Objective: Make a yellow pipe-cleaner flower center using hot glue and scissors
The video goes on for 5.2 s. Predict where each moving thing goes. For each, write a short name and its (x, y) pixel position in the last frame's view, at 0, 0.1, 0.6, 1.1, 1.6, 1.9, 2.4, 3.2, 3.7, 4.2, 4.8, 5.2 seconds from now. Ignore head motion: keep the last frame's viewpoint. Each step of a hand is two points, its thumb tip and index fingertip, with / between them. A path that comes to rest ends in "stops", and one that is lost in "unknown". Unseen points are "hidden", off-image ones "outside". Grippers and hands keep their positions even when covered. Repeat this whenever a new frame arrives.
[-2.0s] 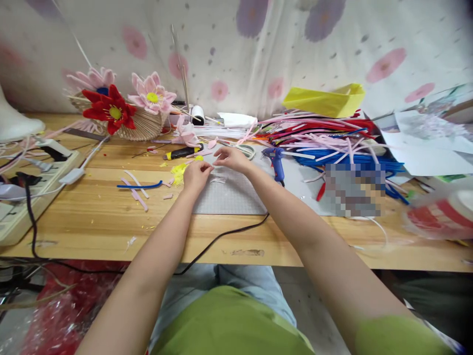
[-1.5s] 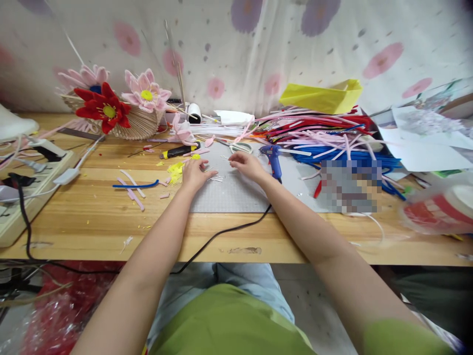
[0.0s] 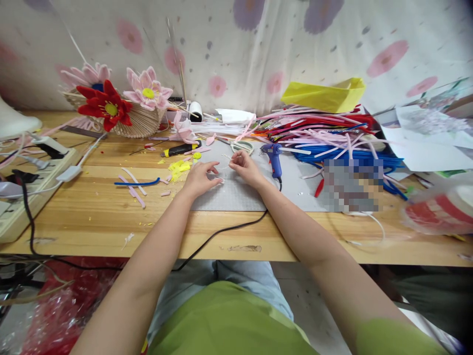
blue hot glue gun: (273, 155) (273, 155) (273, 155) (273, 155) (279, 138) (242, 165) (240, 167) (240, 167) (241, 166) (284, 146) (279, 152) (279, 152)
thin white stem: (219, 180) (219, 180) (218, 175) (213, 171) (212, 170) (212, 168) (211, 169) (212, 169) (213, 168) (202, 158) (176, 150) (172, 151)
left hand: (221, 181)/(221, 164) (221, 179)/(220, 164) (217, 172)/(218, 172) (213, 171)/(213, 170) (210, 170)/(211, 170) (211, 171)/(210, 172) (211, 172)/(211, 172) (211, 172)/(211, 172) (212, 170)/(212, 172) (200, 159)/(200, 160) (174, 151)/(174, 152) (170, 152)/(170, 153)

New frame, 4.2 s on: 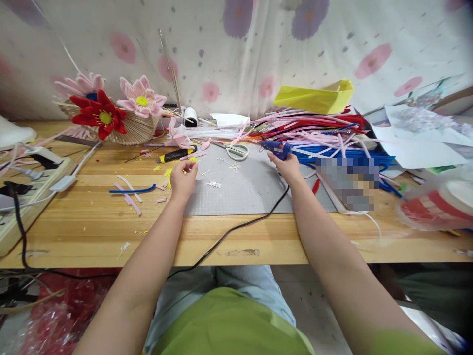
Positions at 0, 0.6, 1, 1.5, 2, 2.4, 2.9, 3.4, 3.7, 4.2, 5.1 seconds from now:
thin white stem: (197, 163) (171, 156) (167, 157) (163, 157) (200, 165) (214, 173) stops
small yellow pipe-cleaner piece: hidden hidden (191, 162) (187, 162) (213, 171) (220, 174) (218, 176) stops
left hand: (196, 165)/(196, 165) (170, 157)/(169, 158) (166, 159)/(166, 159) (161, 158)/(160, 159) (201, 165)/(199, 166) (213, 175)/(212, 175) stops
right hand: (267, 154)/(270, 159) (254, 173)/(261, 175) (193, 170)/(188, 167) (189, 164)/(184, 161) (217, 175)/(213, 172) (223, 177)/(220, 175) (222, 178)/(219, 176) (220, 178)/(218, 175) (220, 178)/(218, 176) (218, 179)/(217, 175) (214, 174)/(217, 174)

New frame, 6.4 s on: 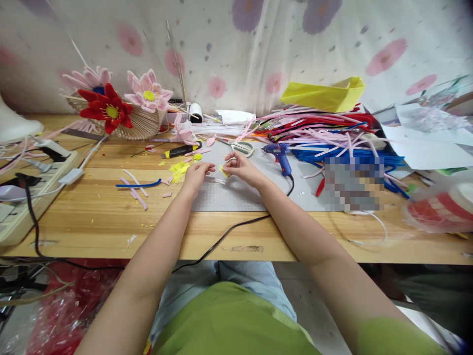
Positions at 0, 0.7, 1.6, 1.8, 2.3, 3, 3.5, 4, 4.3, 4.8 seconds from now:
left hand: (213, 164)/(215, 166) (227, 175)/(221, 170) (224, 170)/(217, 166) (223, 170)/(214, 165) (218, 166)/(208, 163) (218, 166)/(201, 162) (218, 166)/(203, 163) (219, 166)/(203, 163) (218, 164)/(203, 161) (220, 163)/(207, 162)

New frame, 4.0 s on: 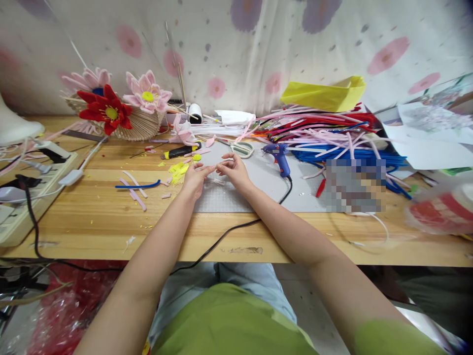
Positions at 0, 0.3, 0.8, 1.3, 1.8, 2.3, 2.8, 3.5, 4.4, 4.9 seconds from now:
thin white stem: (222, 163) (219, 164) (219, 164) (222, 164) (224, 164) (220, 166) (223, 165) (221, 166) (220, 166) (210, 168)
right hand: (216, 165)/(224, 159) (213, 171)/(221, 158) (215, 170)/(223, 159) (215, 171)/(223, 160) (217, 167)/(225, 160) (214, 173)/(222, 161) (216, 171)/(225, 161) (218, 170)/(224, 161) (217, 171)/(225, 162) (225, 171)/(229, 166)

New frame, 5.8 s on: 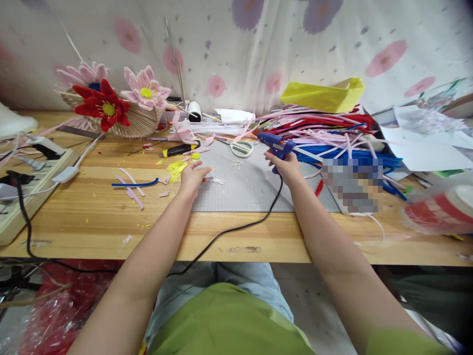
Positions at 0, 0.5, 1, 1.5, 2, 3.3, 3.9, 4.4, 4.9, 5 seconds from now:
blue hot glue gun: (278, 145) (245, 166) (243, 167) (244, 166) (243, 167) (283, 146) (279, 152) stops
thin white stem: (208, 169) (210, 168) (210, 169) (211, 169) (210, 169) (209, 167) (210, 167) (210, 166) (209, 160) (211, 159)
left hand: (212, 168)/(204, 161) (213, 168)/(205, 163) (214, 168)/(206, 163) (214, 169)/(207, 164) (214, 168)/(207, 164) (213, 166)/(199, 160) (214, 165)/(203, 160) (216, 165)/(201, 159) (213, 163)/(200, 146) (215, 164)/(206, 143)
right hand: (263, 154)/(265, 156) (236, 176)/(236, 173) (234, 177)/(233, 173) (235, 175)/(234, 172) (234, 177)/(233, 173) (271, 149)/(273, 157) (270, 165)/(283, 160) (253, 182)/(270, 185) (241, 173)/(250, 177) (241, 172)/(250, 176)

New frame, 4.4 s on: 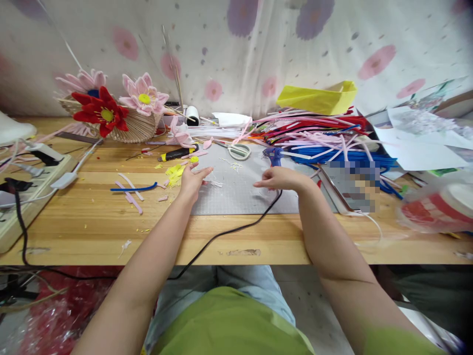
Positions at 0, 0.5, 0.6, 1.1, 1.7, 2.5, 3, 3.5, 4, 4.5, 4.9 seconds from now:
thin white stem: (208, 170) (207, 163) (210, 163) (210, 160) hidden hidden hidden hidden hidden hidden hidden
thin white stem: hidden hidden hidden hidden (216, 184) (218, 183) (224, 176) (222, 177) (218, 175) (210, 173) (209, 172)
left hand: (215, 168)/(200, 162) (212, 166)/(198, 150) (214, 167)/(205, 147) (213, 162)/(205, 147) (183, 164)/(179, 159) (205, 183)/(212, 165) (205, 183)/(212, 167) (204, 181)/(209, 164) (214, 180)/(214, 166) (207, 178)/(202, 165) (206, 177)/(198, 165)
right hand: (252, 185)/(268, 187) (239, 176)/(248, 179) (240, 175)/(249, 179) (241, 176)/(249, 179) (244, 171)/(246, 178) (221, 181)/(220, 176) (226, 175)/(228, 166) (222, 175)/(226, 166) (216, 179)/(220, 169) (243, 180)/(248, 173) (271, 169)/(282, 171)

